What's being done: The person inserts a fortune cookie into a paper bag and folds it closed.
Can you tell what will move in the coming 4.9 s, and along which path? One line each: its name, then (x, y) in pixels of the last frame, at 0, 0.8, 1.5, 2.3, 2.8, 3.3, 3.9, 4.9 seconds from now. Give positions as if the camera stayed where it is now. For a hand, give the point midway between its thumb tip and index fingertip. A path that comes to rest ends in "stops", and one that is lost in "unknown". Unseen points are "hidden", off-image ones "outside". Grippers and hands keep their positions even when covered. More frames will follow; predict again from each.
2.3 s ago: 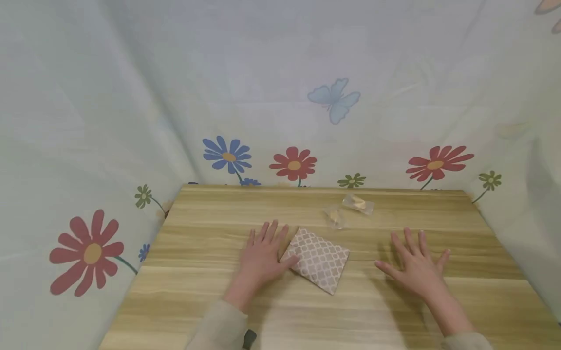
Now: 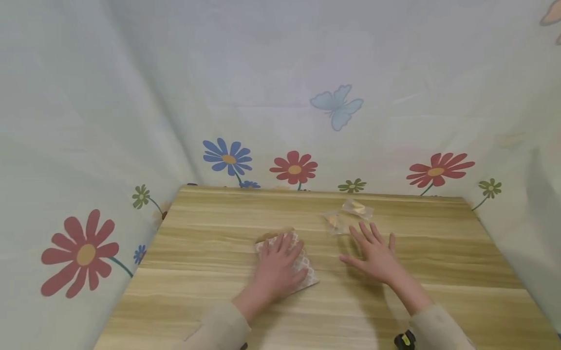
fortune cookie in clear wrapper: (334, 223) (334, 223) (334, 223) (334, 223) (334, 223) (334, 221) (328, 228) (328, 234)
left hand: (298, 252) (299, 263) (291, 263) (292, 256) (291, 262) (286, 251) (285, 252) unknown

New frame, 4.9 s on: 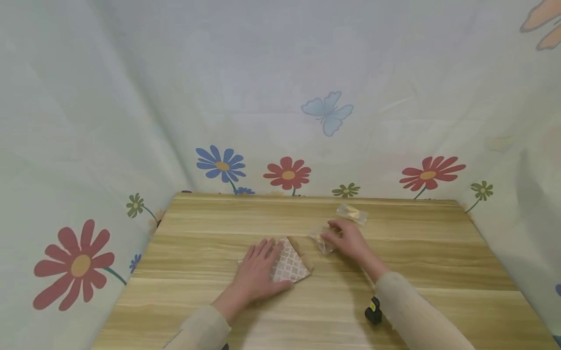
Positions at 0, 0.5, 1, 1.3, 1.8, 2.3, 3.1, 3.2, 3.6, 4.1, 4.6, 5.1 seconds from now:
patterned paper bag: (276, 268) (276, 268) (275, 267) (275, 266) (278, 263) (284, 259) (286, 254) (286, 254) (288, 253) stops
fortune cookie in clear wrapper: (322, 239) (319, 238) (320, 236) (320, 237) (322, 240) (325, 243) (318, 230) (316, 232) (318, 243) (320, 248) (318, 250) (313, 246)
right hand: (319, 226) (315, 231) (314, 234) (315, 236) (317, 236) (321, 236) (320, 228) (318, 230) (320, 239) (321, 244) (319, 244) (314, 242)

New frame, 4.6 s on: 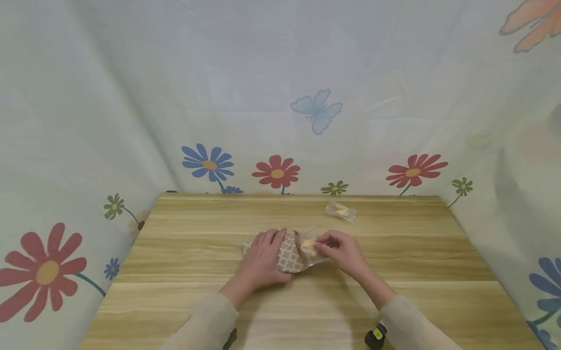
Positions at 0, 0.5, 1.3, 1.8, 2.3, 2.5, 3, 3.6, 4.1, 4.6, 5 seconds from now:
patterned paper bag: (280, 254) (282, 254) (289, 249) (294, 249) (299, 250) (299, 249) (299, 250) stops
left hand: (284, 250) (287, 250) (293, 245) (296, 244) (299, 245) (300, 244) (300, 246) (299, 246) stops
right hand: (309, 243) (304, 240) (302, 241) (316, 233) (315, 236) (316, 236) (321, 237) (342, 208) (341, 202) (340, 204) (337, 206)

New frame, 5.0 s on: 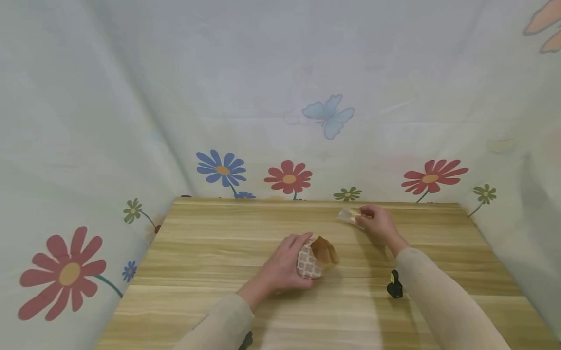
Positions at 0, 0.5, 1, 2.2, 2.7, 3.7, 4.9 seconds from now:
fortune cookie in clear wrapper: (352, 217) (351, 214) (345, 222) (339, 239) (337, 240) (334, 248) (330, 244)
right hand: (350, 213) (349, 215) (343, 223) (338, 232) (333, 235) stops

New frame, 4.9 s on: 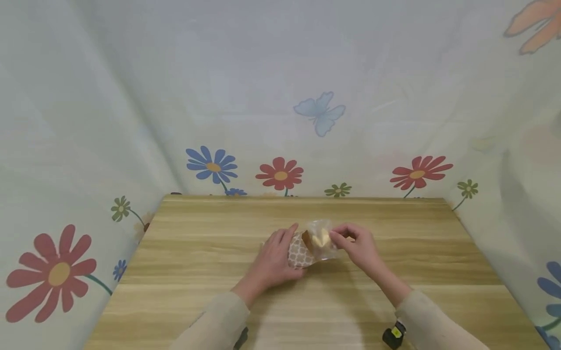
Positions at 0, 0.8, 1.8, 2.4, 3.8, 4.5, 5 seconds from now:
patterned paper bag: (296, 252) (295, 257) (296, 258) (296, 257) (299, 257) (305, 254) (308, 251)
fortune cookie in clear wrapper: (322, 239) (322, 255) (324, 259) (318, 255) (312, 252) (314, 247) (315, 243)
left hand: (296, 245) (301, 252) (299, 254) (300, 254) (301, 251) (305, 248) (309, 245)
right hand: (324, 233) (325, 249) (327, 255) (319, 249) (318, 244) (319, 241) (318, 234)

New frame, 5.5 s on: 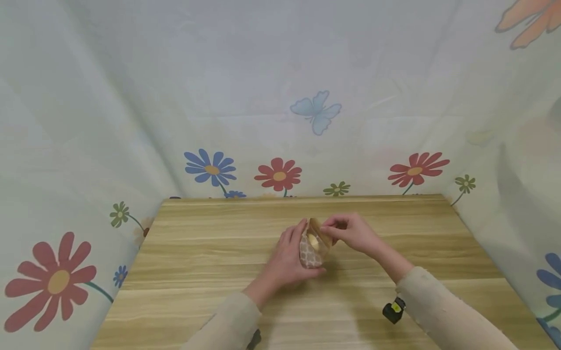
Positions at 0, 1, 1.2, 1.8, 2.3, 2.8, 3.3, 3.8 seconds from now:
patterned paper bag: (309, 250) (310, 248) (311, 249) (311, 250) (313, 260) (313, 264) (314, 262) (314, 260)
left hand: (310, 242) (309, 240) (310, 241) (310, 239) (302, 231) (302, 235) stops
right hand: (315, 230) (319, 240) (317, 242) (321, 233) (322, 230) (321, 229) (327, 224) (330, 239)

